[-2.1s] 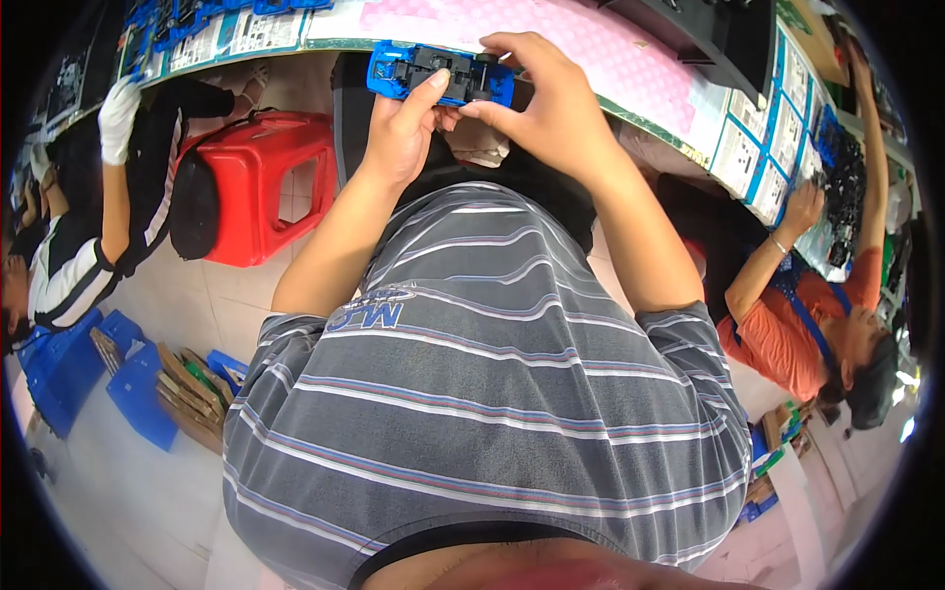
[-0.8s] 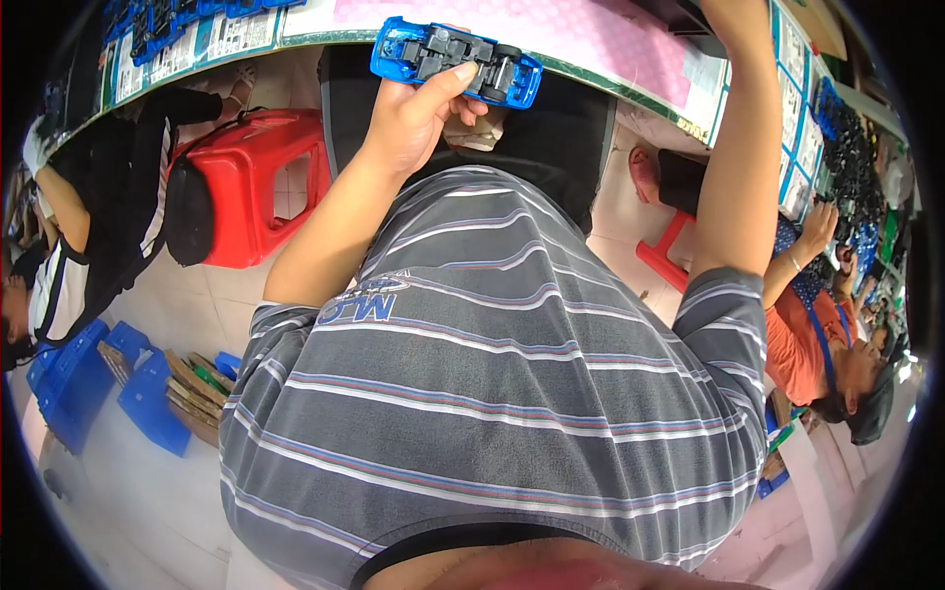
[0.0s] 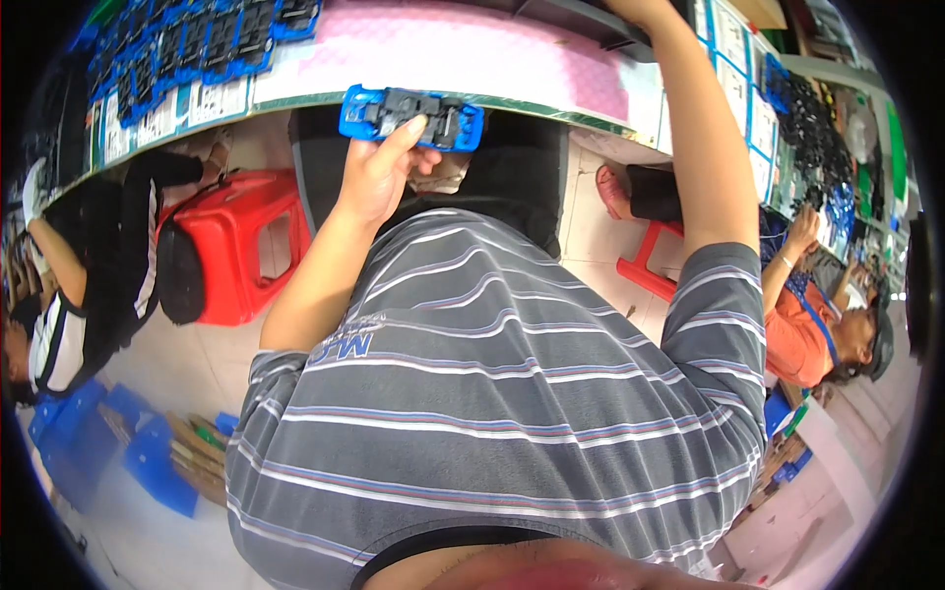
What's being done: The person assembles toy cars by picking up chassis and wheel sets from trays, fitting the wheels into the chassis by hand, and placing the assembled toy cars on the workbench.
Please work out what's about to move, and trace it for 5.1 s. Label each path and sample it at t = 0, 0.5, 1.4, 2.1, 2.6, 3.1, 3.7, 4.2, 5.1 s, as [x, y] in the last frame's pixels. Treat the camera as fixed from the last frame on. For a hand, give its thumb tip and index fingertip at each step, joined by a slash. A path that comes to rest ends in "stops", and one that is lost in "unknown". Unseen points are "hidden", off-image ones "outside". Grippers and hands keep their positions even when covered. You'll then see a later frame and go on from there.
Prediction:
blue toy car chassis: [411, 119] [407, 124] [422, 118] [409, 119] [346, 139] [144, 166] [112, 110] hidden hidden
black wheel set on axle: [449, 124] [443, 128] [459, 125] [410, 144] [376, 160] hidden hidden hidden hidden
black wheel set on axle: hidden outside outside [389, 119] [321, 126] hidden hidden hidden hidden
left hand: [415, 121]/[420, 106] [413, 125]/[421, 109] [434, 125]/[437, 108] [439, 144]/[437, 119] [331, 137]/[333, 108] [129, 156]/[134, 150] [108, 113]/[115, 111] [202, 189]/[212, 193] [347, 125]/[350, 125]
right hand: outside outside outside [393, 143]/[400, 95] [498, 51]/[504, 48] [497, 52]/[500, 48] [492, 58]/[495, 50] [715, 91]/[726, 94] [694, 118]/[718, 112]

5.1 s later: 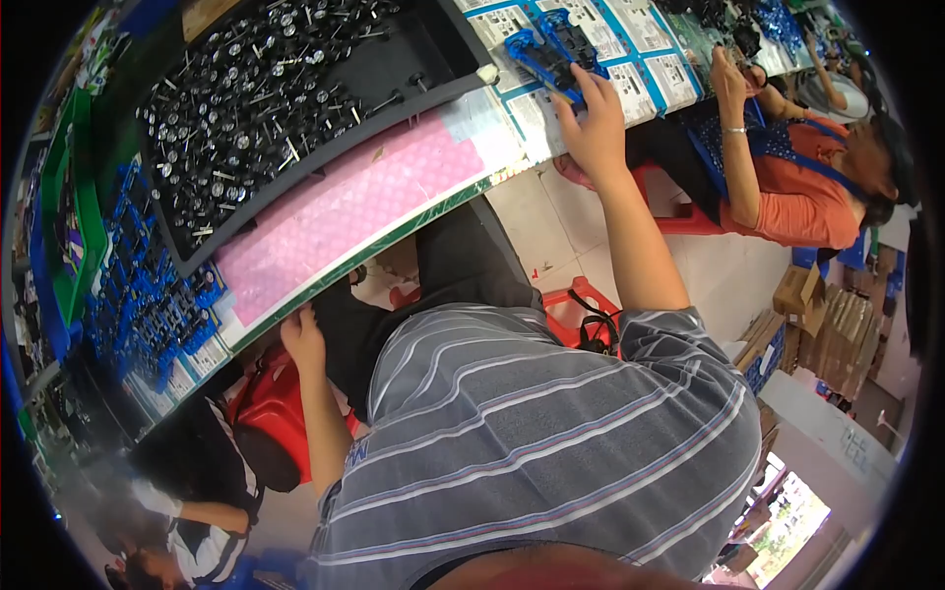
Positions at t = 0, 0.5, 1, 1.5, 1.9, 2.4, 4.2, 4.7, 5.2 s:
blue toy car chassis: [543, 66] [508, 179] [350, 297] [334, 298] [326, 288] [318, 294] [317, 306] [317, 305] [328, 289]
black wheel set on axle: hidden hidden [409, 36] [380, 101] [350, 283] [338, 287] [343, 298] [344, 299] hidden
black wheel set on axle: hidden hidden hidden hidden hidden hidden hidden [381, 48] [313, 302]
left hand: [306, 305]/[310, 301] [416, 290]/[421, 269] [342, 299]/[347, 268] [328, 300]/[334, 278] [325, 281]/[338, 268] [317, 293]/[323, 276] [317, 303]/[318, 287] [320, 303]/[319, 288] [374, 297]/[356, 275]
right hand: [557, 93]/[575, 64] [526, 215]/[540, 194] [404, 53]/[394, 30] [372, 101]/[359, 72] [370, 290]/[353, 255] [338, 255]/[308, 238] [358, 181]/[350, 149] [399, 42]/[406, 25] [331, 319]/[315, 284]

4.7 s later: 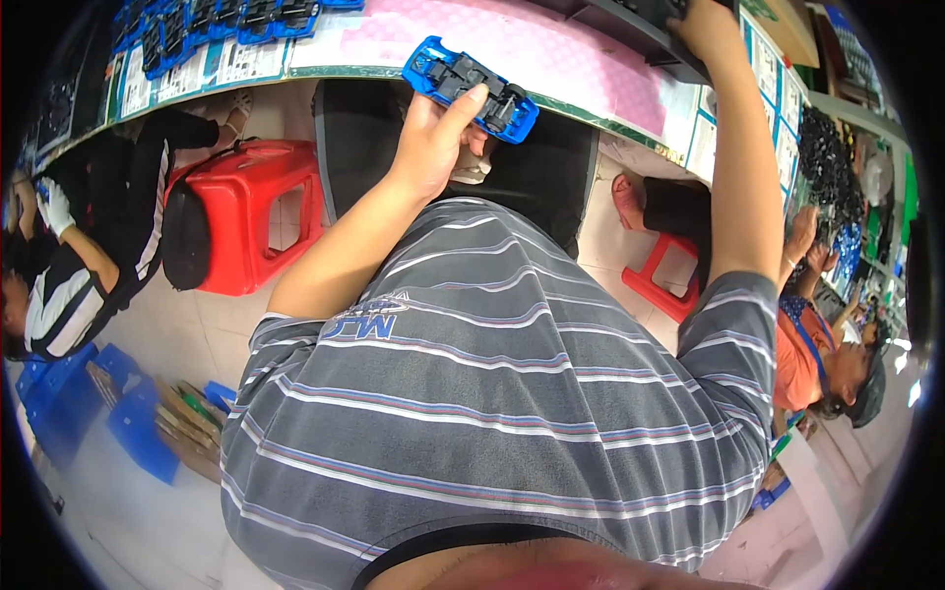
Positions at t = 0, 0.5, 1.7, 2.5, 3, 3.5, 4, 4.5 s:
blue toy car chassis: [471, 90] [507, 87] [153, 104] [128, 60] hidden hidden hidden hidden
blue toy car chassis: [744, 138] [744, 138] [744, 138] [744, 138] [744, 138] [736, 138] [476, 101] [459, 119]
black wheel set on axle: [675, 9] [497, 81] hidden hidden hidden hidden hidden hidden
left hand: [485, 90]/[484, 81] [530, 134]/[522, 104] [147, 101]/[154, 93] [148, 42]/[147, 45] [130, 53]/[146, 42] [158, 55]/[154, 54] [494, 127]/[508, 100] [479, 130]/[464, 98]
right hand: [691, 21]/[704, 20] [494, 110]/[521, 71] [585, 63]/[588, 63] [662, 106]/[665, 104] [747, 180]/[765, 178] [720, 151]/[743, 149] [711, 14]/[722, 9] outside

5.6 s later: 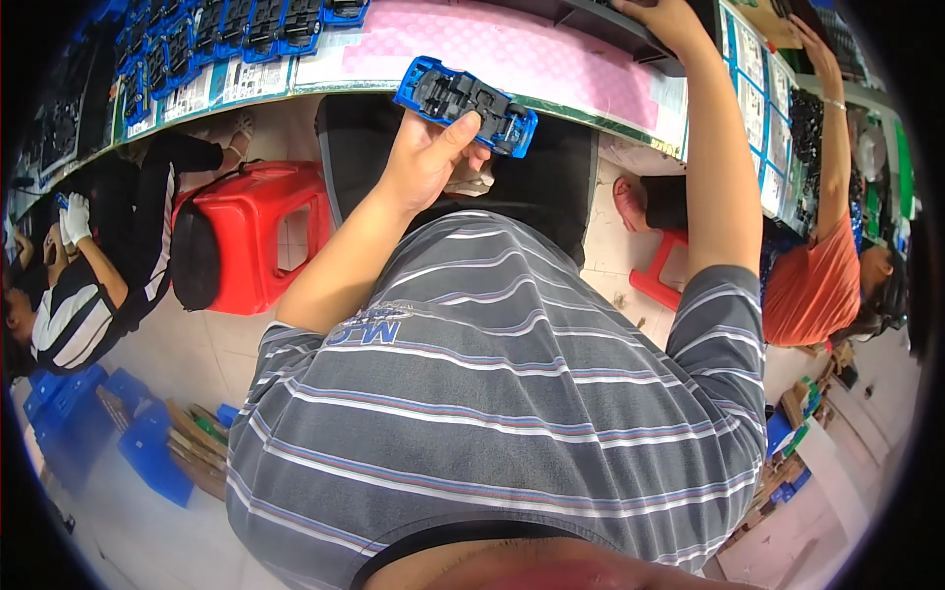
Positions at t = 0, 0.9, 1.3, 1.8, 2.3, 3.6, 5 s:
blue toy car chassis: [465, 108] [465, 107] [488, 141] [478, 156] [489, 135] [502, 133] [509, 131]
left hand: [477, 113]/[477, 89] [446, 104]/[474, 92] [485, 128]/[503, 118] [482, 147]/[503, 132] [453, 156]/[486, 129] [463, 133]/[489, 127] [501, 143]/[515, 132]
right hand: outside outside [507, 123]/[511, 105] [501, 144]/[503, 119] [541, 159]/[530, 109] [504, 151]/[504, 94] [514, 146]/[514, 109]

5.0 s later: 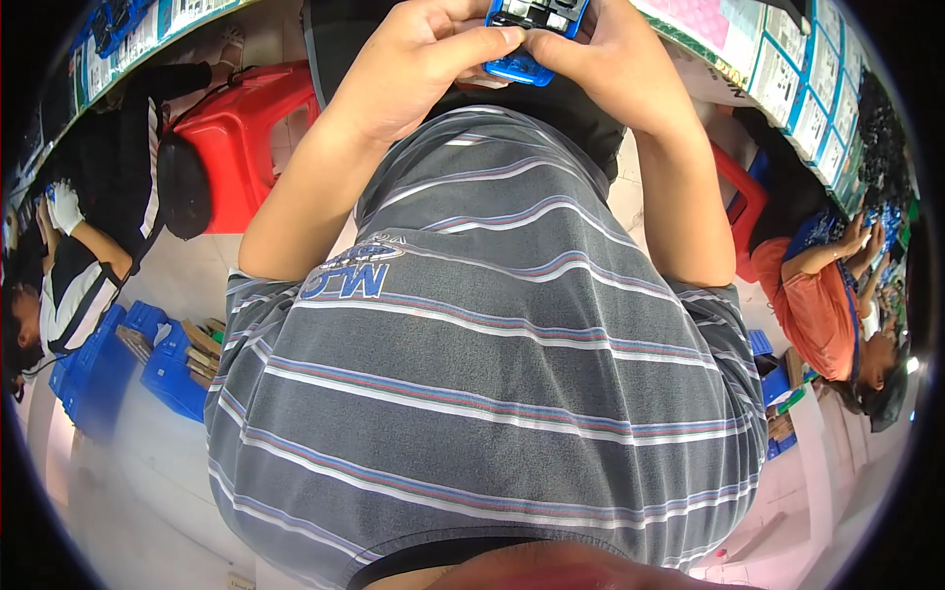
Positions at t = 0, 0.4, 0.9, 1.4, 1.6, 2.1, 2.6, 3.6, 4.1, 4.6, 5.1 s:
blue toy car chassis: [533, 15] [533, 16] [475, 9] [447, 2] outside outside outside [484, 6] [479, 11] [487, 7] outside
black wheel set on axle: hidden hidden hidden outside outside [503, 16] [500, 18] [514, 25] [508, 30] [513, 24] [498, 18]
left hand: [521, 31]/[543, 19] [519, 25]/[544, 19] outside outside outside outside outside outside outside outside outside
right hand: [540, 35]/outside [537, 33]/outside outside outside [583, 5]/outside [491, 44]/outside [480, 53]/outside [524, 43]/[514, 15] [528, 43]/[513, 24] [526, 32]/[514, 21] [499, 35]/outside

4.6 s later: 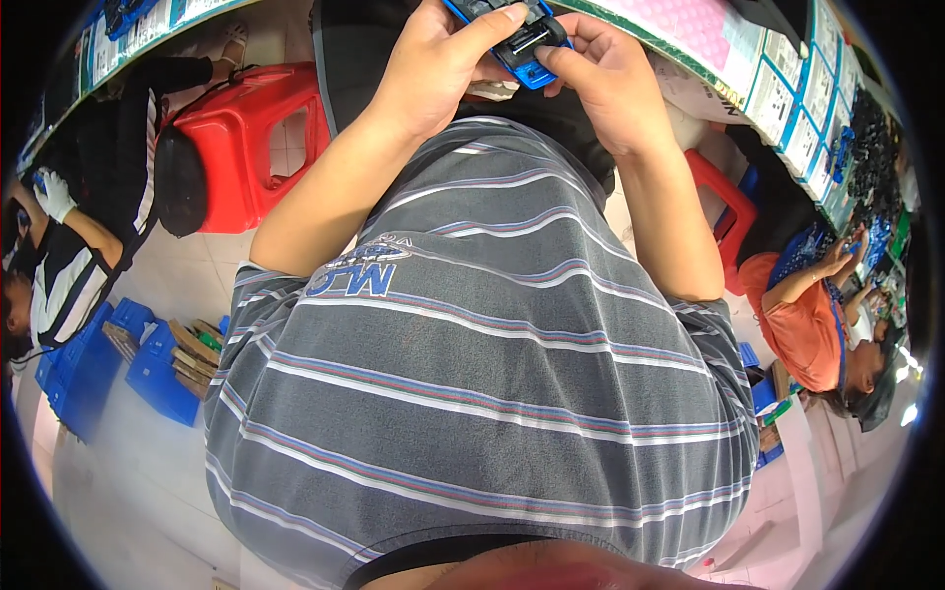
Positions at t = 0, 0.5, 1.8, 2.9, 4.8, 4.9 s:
blue toy car chassis: [506, 22] [489, 13] [441, 7] [416, 11] hidden hidden
black wheel set on axle: [530, 40] [518, 34] [482, 35] [445, 43] hidden hidden
left hand: [516, 8]/[514, 1] [506, 6]/outside [458, 4]/outside [429, 12]/outside [265, 51]/[262, 48] [348, 67]/[332, 61]
right hand: [542, 49]/[530, 37] [519, 50]/outside outside outside outside [555, 45]/[551, 48]

